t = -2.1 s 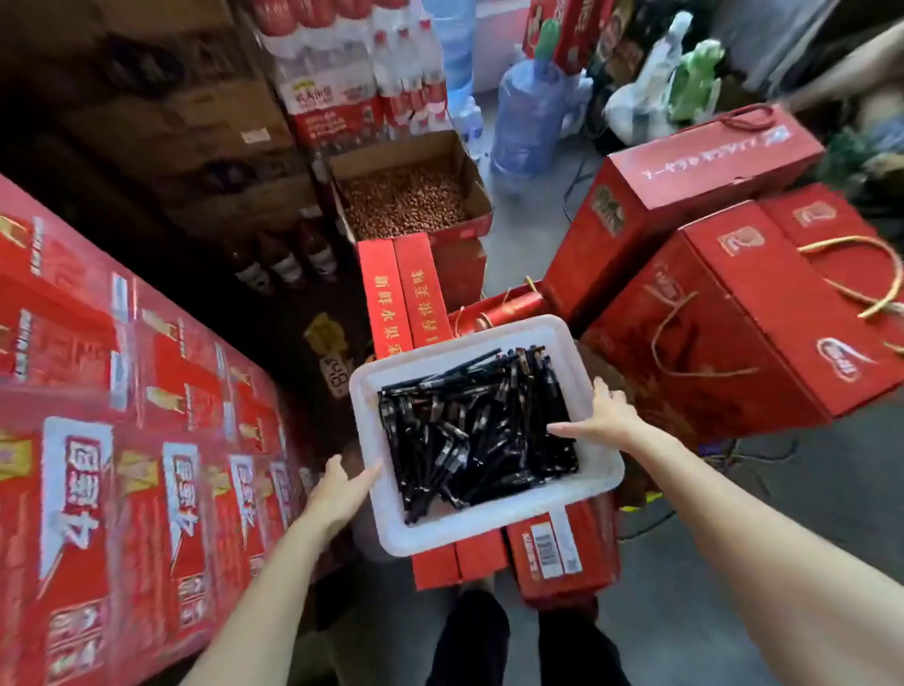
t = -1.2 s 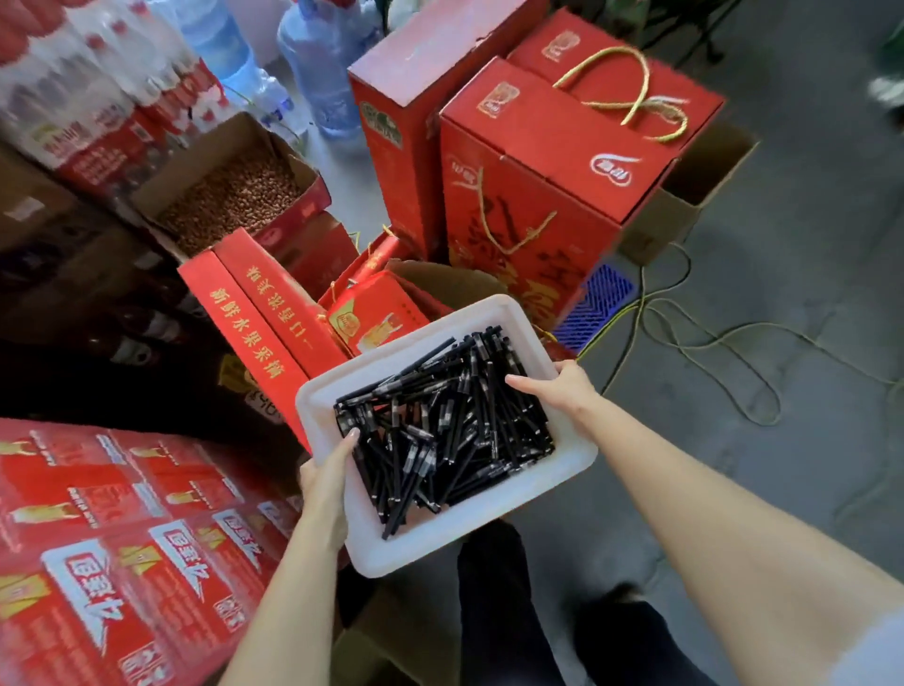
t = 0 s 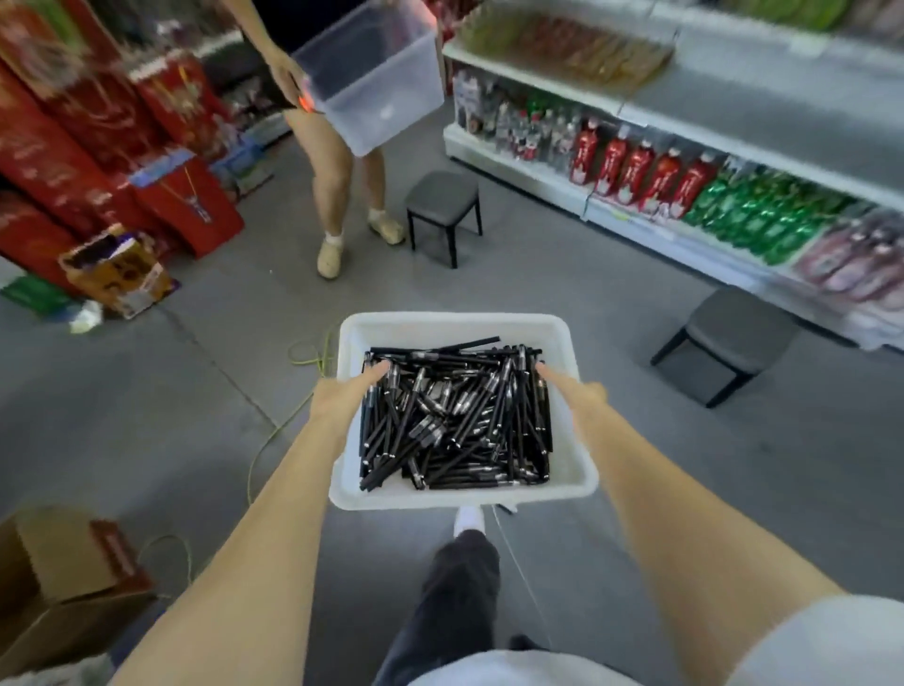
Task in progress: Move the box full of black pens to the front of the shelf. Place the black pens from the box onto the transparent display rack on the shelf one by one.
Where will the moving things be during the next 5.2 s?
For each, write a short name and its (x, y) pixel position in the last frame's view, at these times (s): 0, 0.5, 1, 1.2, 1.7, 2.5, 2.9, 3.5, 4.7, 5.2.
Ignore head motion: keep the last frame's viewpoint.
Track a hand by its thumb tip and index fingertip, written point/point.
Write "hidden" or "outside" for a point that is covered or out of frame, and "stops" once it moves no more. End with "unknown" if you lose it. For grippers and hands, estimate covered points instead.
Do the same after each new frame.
white plastic box of black pens: (459, 410) (574, 249) (673, 149) (707, 126) (754, 84) (786, 122) (783, 147) (718, 185) (766, 173) (760, 178)
left hand: (387, 357)/(359, 382) (540, 177)/(504, 196) (666, 73)/(617, 101) (702, 52)/(653, 78) (764, 17)/(714, 46) (777, 64)/(741, 89) (775, 83)/(735, 105) (705, 156)/(674, 166) (727, 139)/(703, 146) (723, 135)/(705, 134)
right hand: (536, 361)/(577, 385) (654, 224)/(679, 274) (752, 131)/(761, 181) (811, 99)/(795, 151) (842, 55)/(824, 99) (846, 89)/(873, 117) (840, 118)/(855, 152) (758, 167)/(775, 180) (811, 160)/(841, 150) (758, 171)/(760, 168)

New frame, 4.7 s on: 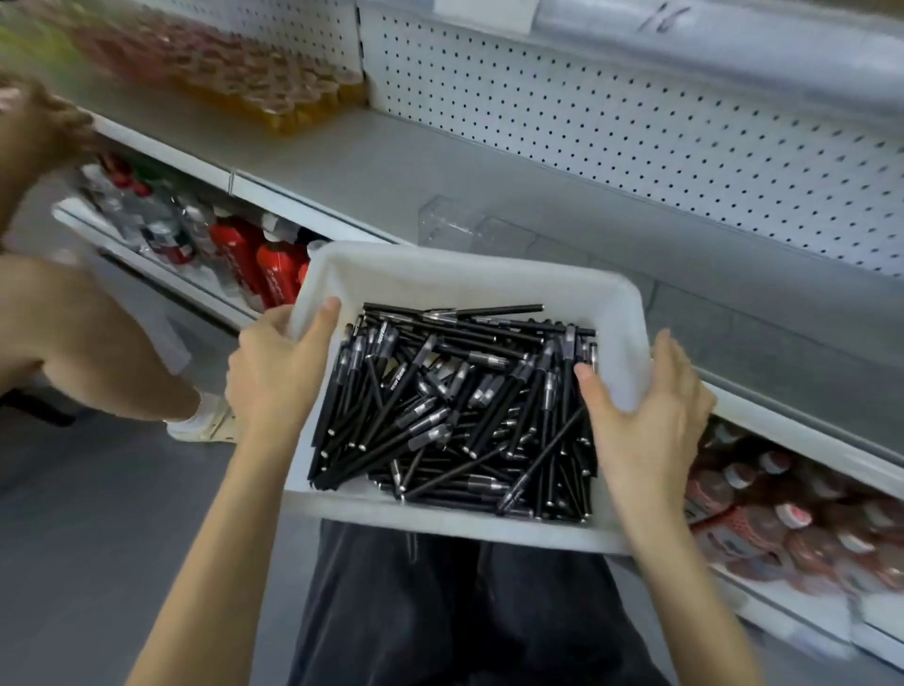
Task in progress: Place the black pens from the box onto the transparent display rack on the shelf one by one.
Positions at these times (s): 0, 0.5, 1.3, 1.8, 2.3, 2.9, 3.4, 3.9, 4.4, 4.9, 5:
white plastic box of black pens: (466, 399) (482, 439) (475, 440) (480, 420) (484, 423) (479, 454) (477, 453) (478, 430) stops
black pen: hidden (480, 363) (483, 184) (459, 151) (448, 179) stops
black pen: hidden hidden hidden hidden hidden hidden (467, 341) (486, 266) (468, 246) (485, 216) (499, 181)
left hand: (325, 292)/(294, 301) (339, 271)/(314, 263) (378, 196)/(350, 189) (368, 215)/(374, 246) (367, 219)/(371, 245) (362, 221)/(358, 254) (357, 223)/(352, 260) (419, 211)/(430, 209) (444, 197)/(449, 212) (407, 178)/(424, 183) (396, 169)/(407, 178)
right hand: (585, 363)/(665, 330) (472, 368)/(480, 356) (500, 161)/(512, 134) (464, 137)/(469, 112) (442, 162)/(451, 150) (466, 329)/(466, 308) (508, 354)/(502, 348) (532, 304)/(523, 303) (483, 252)/(481, 240) (461, 196)/(468, 177) (482, 154)/(490, 144)

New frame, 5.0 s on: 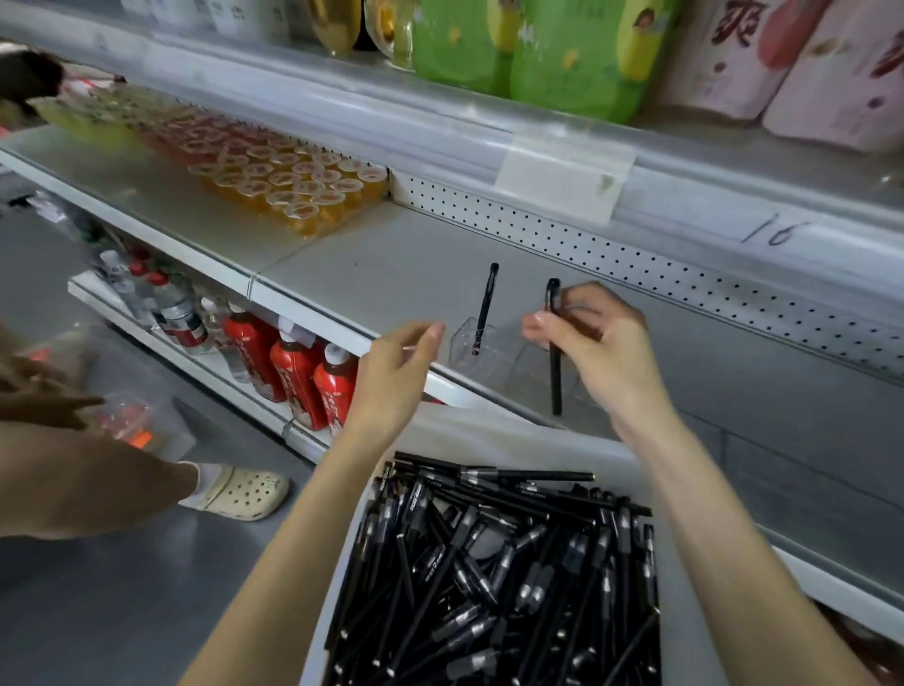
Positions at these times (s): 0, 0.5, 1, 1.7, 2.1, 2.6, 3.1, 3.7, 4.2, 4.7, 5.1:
white plastic box of black pens: (501, 563) (501, 563) (501, 563) (501, 563) (488, 563) (506, 574) (504, 580) (511, 517) stops
black pen: (554, 347) (515, 283) (499, 310) stops
black pen: hidden hidden hidden hidden hidden (529, 501) (509, 490) (523, 390) (507, 380) (548, 293) (516, 316)
left hand: (436, 323)/(445, 324) (472, 345)/(459, 318) (477, 338)/(464, 313) (461, 326)/(438, 352) (438, 364)/(403, 389) (460, 380)/(409, 410) (453, 357)/(411, 393) (493, 326)/(498, 332) (501, 314)/(509, 319) (467, 325)/(471, 325) (471, 338)/(472, 328)
right hand: (534, 316)/(545, 309) (516, 272)/(523, 258) (495, 304)/(500, 299) (494, 490)/(497, 477) (485, 494)/(487, 482) (479, 513)/(488, 507) (513, 492)/(511, 498) (530, 401)/(519, 401) (501, 337)/(494, 339) (553, 276)/(561, 276) (512, 302)/(523, 304)

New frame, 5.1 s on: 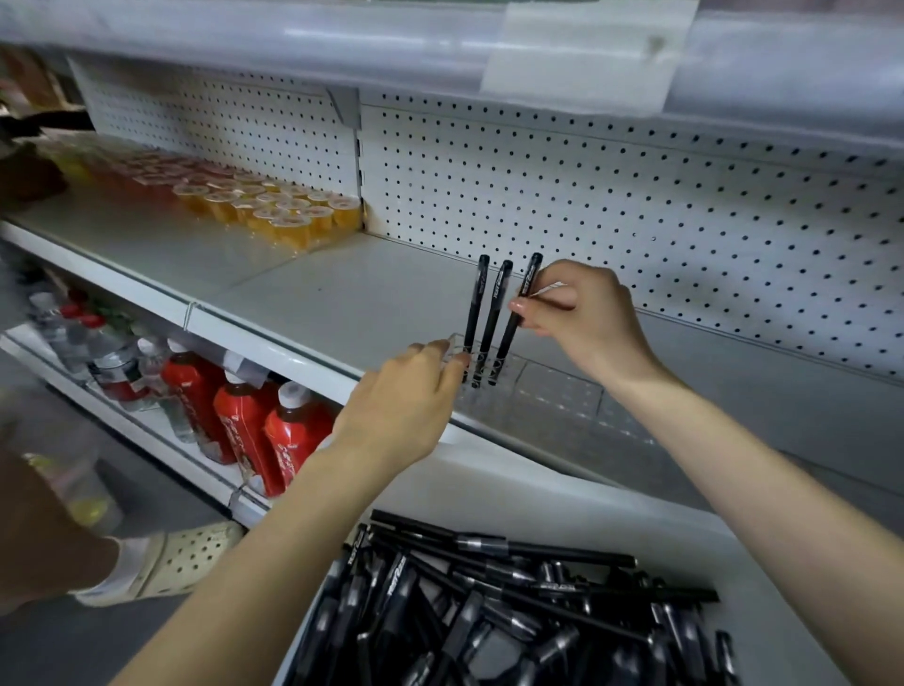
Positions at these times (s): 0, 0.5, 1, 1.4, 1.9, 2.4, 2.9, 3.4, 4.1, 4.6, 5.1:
white plastic box of black pens: (530, 594) (530, 594) outside outside outside (541, 649) stops
black pen: (452, 644) (452, 644) (452, 644) outside (484, 554) (510, 414) (593, 292) (534, 322) (531, 323) (527, 335) (529, 338)
left hand: (457, 350)/(457, 342) (458, 335)/(451, 334) (421, 446)/(417, 482) (416, 440)/(411, 452) (434, 442)/(435, 441) (517, 444)/(515, 434) (464, 340)/(444, 322) (473, 370)/(445, 342) (476, 366)/(447, 336) (475, 366)/(447, 335) (470, 405)/(451, 398)
right hand: (507, 304)/(522, 303) (524, 327)/(536, 308) (459, 628)/(465, 609) (449, 656)/(456, 640) (555, 518)/(551, 475) (561, 349)/(563, 298) (618, 261)/(638, 247) (540, 289)/(555, 287) (532, 291)/(547, 284) (525, 309)/(540, 292) (533, 579)/(518, 497)

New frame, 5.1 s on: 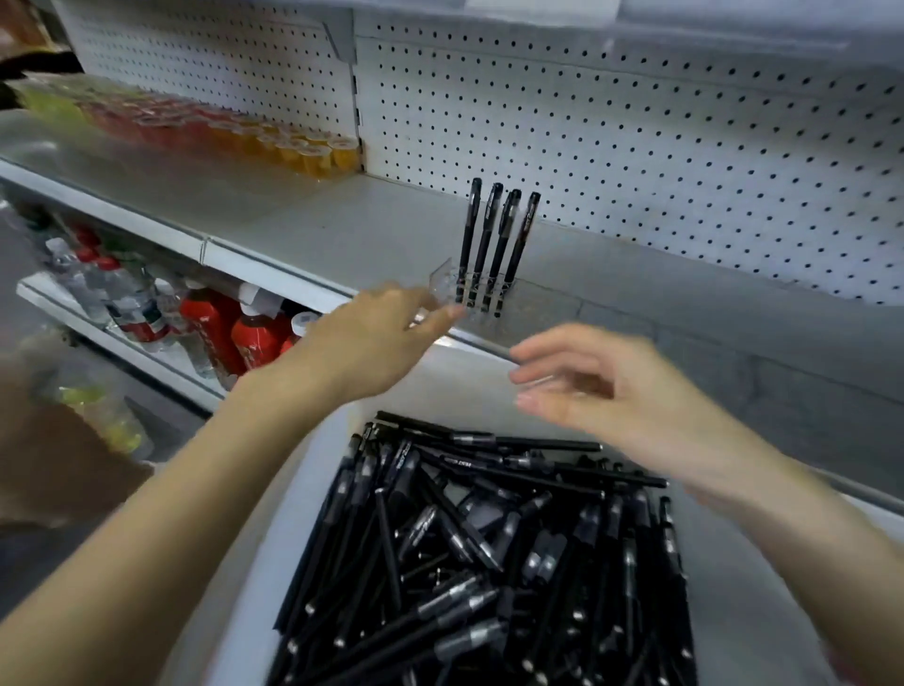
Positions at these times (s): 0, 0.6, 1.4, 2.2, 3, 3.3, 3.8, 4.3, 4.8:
white plastic box of black pens: (501, 545) (506, 612) (511, 600) (518, 473) (518, 473) (518, 473) (518, 473) (507, 577) (519, 515)
black pen: hidden (581, 486) (570, 491) (577, 222) (533, 261) stops
black pen: hidden hidden hidden hidden hidden hidden hidden (567, 479) (537, 418)
left hand: (463, 302)/(448, 306) (445, 370)/(438, 333) (449, 369)/(439, 336) (480, 303)/(448, 256) (476, 302)/(452, 257) (476, 301)/(452, 259) (466, 283)/(437, 283) (457, 365)/(407, 349) (446, 285)/(449, 326)
right hand: (506, 406)/(499, 362) (534, 479)/(533, 467) (525, 502)/(541, 478) (569, 198)/(611, 184) (518, 243)/(541, 227) (520, 253)/(543, 237) (523, 436)/(532, 410) (510, 501)/(523, 500) (542, 439)/(547, 442)

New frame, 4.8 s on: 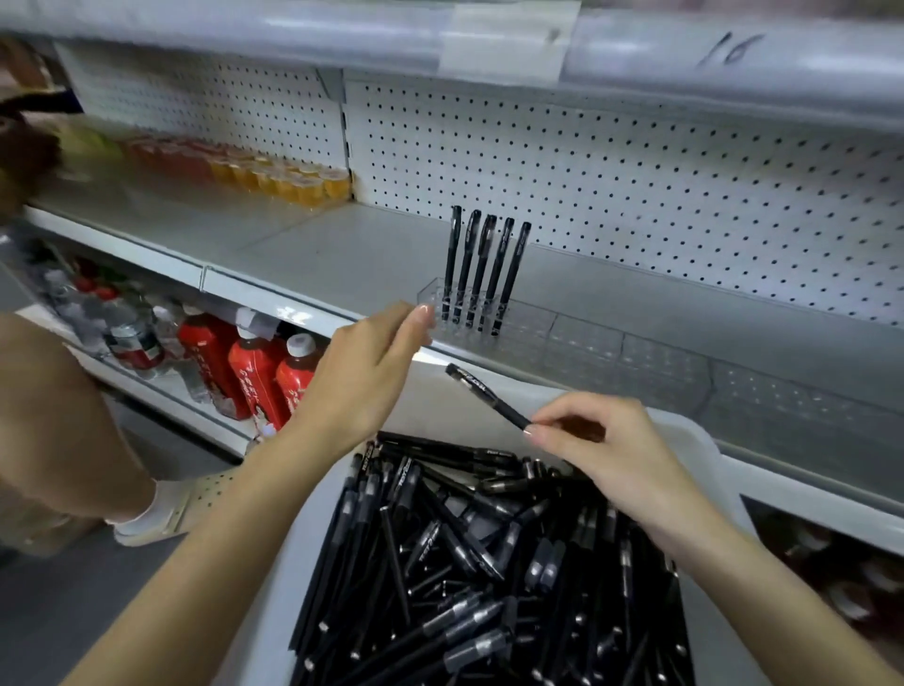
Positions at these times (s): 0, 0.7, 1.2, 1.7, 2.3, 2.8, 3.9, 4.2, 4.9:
white plastic box of black pens: (501, 552) (501, 552) (501, 552) (501, 552) (501, 552) (501, 552) (506, 569) (507, 571) (507, 541)
black pen: (516, 416) (473, 370) (574, 249) (548, 247) (526, 282) stops
black pen: hidden hidden (547, 468) (547, 468) (547, 468) (547, 468) (548, 477) (554, 478) (556, 432)
left hand: (429, 300)/(435, 337) (494, 276)/(509, 274) (461, 278)/(431, 266) (469, 327)/(446, 281) (472, 327)/(450, 282) (470, 327)/(447, 282) (476, 343)/(429, 384) (477, 347)/(434, 381) (464, 337)/(433, 355)
right hand: (520, 436)/(524, 437) (471, 331)/(472, 322) (576, 219)/(592, 207) (548, 226)/(572, 221) (519, 266)/(537, 259) (519, 275)/(535, 263) (501, 483)/(500, 471) (505, 484)/(503, 471) (524, 433)/(526, 407)

